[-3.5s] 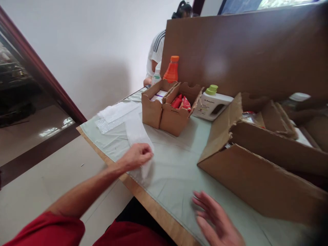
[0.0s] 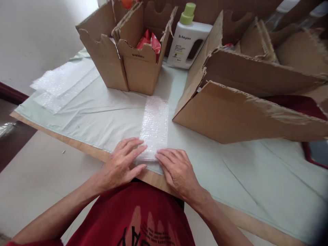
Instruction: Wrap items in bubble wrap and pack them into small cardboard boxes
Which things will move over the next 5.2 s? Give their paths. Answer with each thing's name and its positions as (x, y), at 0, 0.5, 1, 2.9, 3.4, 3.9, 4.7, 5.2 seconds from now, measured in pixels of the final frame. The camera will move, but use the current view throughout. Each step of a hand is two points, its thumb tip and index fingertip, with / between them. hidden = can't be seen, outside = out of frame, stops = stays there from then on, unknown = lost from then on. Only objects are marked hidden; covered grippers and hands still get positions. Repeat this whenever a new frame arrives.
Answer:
cardboard box with dark red and white pouches: (254, 103) (254, 103) (254, 103) (256, 111) (258, 108) (254, 106) (181, 101) (177, 117)
bubble wrap sheet: (154, 130) (152, 129) (155, 138) outside (232, 113) (251, 112) (192, 111) (166, 122)
left hand: (143, 160)/(147, 147) (140, 146)/(147, 139) (144, 146)/(147, 140) (218, 116)/(229, 119) (220, 113)/(230, 117) (186, 117)/(193, 87) (148, 128)/(137, 108) (148, 111)/(145, 89)
right hand: (162, 159)/(154, 157) (161, 158)/(156, 153) (165, 155)/(162, 148) outside (243, 116)/(242, 123) outside (218, 143)/(216, 134) (200, 178)/(215, 160)

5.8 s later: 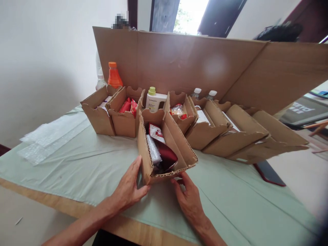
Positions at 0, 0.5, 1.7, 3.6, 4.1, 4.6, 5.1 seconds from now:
cardboard box with dark red and white pouches: (163, 148) (154, 130) (155, 117) (151, 110) stops
bubble wrap sheet: (154, 150) (146, 130) (149, 114) stops
bubble wrap sheet: (54, 139) (54, 139) (54, 139) (54, 139) (59, 127) (81, 143) (127, 179)
left hand: (145, 186)/(143, 158) (139, 154)/(140, 150) (145, 148)/(147, 139) (120, 164)/(123, 152) (54, 140)/(49, 135) (91, 161)/(93, 164) (129, 221)/(123, 200)
right hand: (172, 178)/(171, 174) (164, 171)/(163, 153) (169, 123)/(168, 115) unknown

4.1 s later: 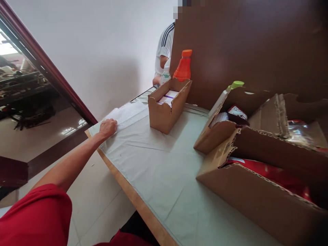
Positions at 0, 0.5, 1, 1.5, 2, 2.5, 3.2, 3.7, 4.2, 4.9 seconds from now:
cardboard box with bright red snack bags: (266, 191) (266, 191) (266, 191) (266, 191) (266, 191) (266, 191) (266, 191) (266, 191) (307, 205) (320, 210)
bubble wrap sheet: (126, 116) (146, 142) (193, 213) (185, 196) (181, 198) (180, 202) (177, 218) outside outside outside
left hand: (120, 125)/(118, 121) (147, 158)/(147, 161) outside/(176, 226) (166, 203)/(171, 185) (165, 211)/(174, 202) (168, 217)/(176, 209) (167, 220)/(157, 184) (191, 243)/(190, 200) (261, 203)/(298, 224) (216, 192)/(220, 159)

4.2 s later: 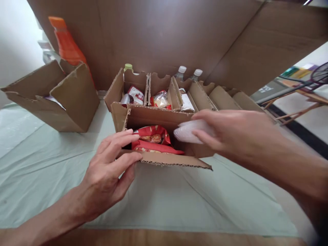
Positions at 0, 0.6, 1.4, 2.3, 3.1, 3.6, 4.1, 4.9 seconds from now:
cardboard box with bright red snack bags: (161, 138) (161, 139) (163, 146) (103, 152) (93, 119) (98, 103) (94, 99) (94, 99)
cardboard box with white and purple packs: (59, 98) (59, 98) (59, 98) (59, 98) (59, 98) (59, 98) (60, 96) (164, 140)
bubble wrap sheet: (192, 132) (177, 140) (179, 144) (124, 163) hidden hidden hidden hidden
left hand: (132, 156)/(145, 157) (119, 163)/(111, 136) (111, 194)/(100, 151) (98, 201)/(70, 170) (76, 150)/(81, 147) (107, 136)/(108, 131) (36, 107)/(40, 97) outside
right hand: (192, 131)/(200, 128) (226, 162)/(225, 152) (181, 186)/(181, 178) (129, 181)/(132, 167) (120, 170)/(115, 155) (122, 171)/(115, 161) (121, 168)/(116, 164) (116, 181)/(113, 164)

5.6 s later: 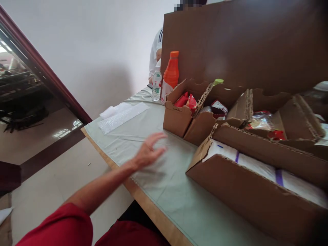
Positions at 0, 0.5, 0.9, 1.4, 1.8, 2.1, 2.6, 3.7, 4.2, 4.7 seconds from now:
cardboard box with white and purple packs: (261, 178) (261, 178) (261, 178) (261, 178) (261, 178) (252, 181) (236, 161) (247, 160) stops
bubble wrap sheet: (123, 118) (126, 113) (139, 141) outside (197, 223) (193, 221) (193, 221) (196, 222) outside (202, 214)
left hand: (163, 142)/(165, 134) (123, 113)/(121, 110) (123, 166)/(122, 168) (121, 214)/(121, 219) (168, 184)/(170, 178) (195, 179)/(195, 161) (194, 167)/(188, 159) (159, 173)/(156, 171) (198, 206)/(196, 196) (182, 191)/(190, 175)

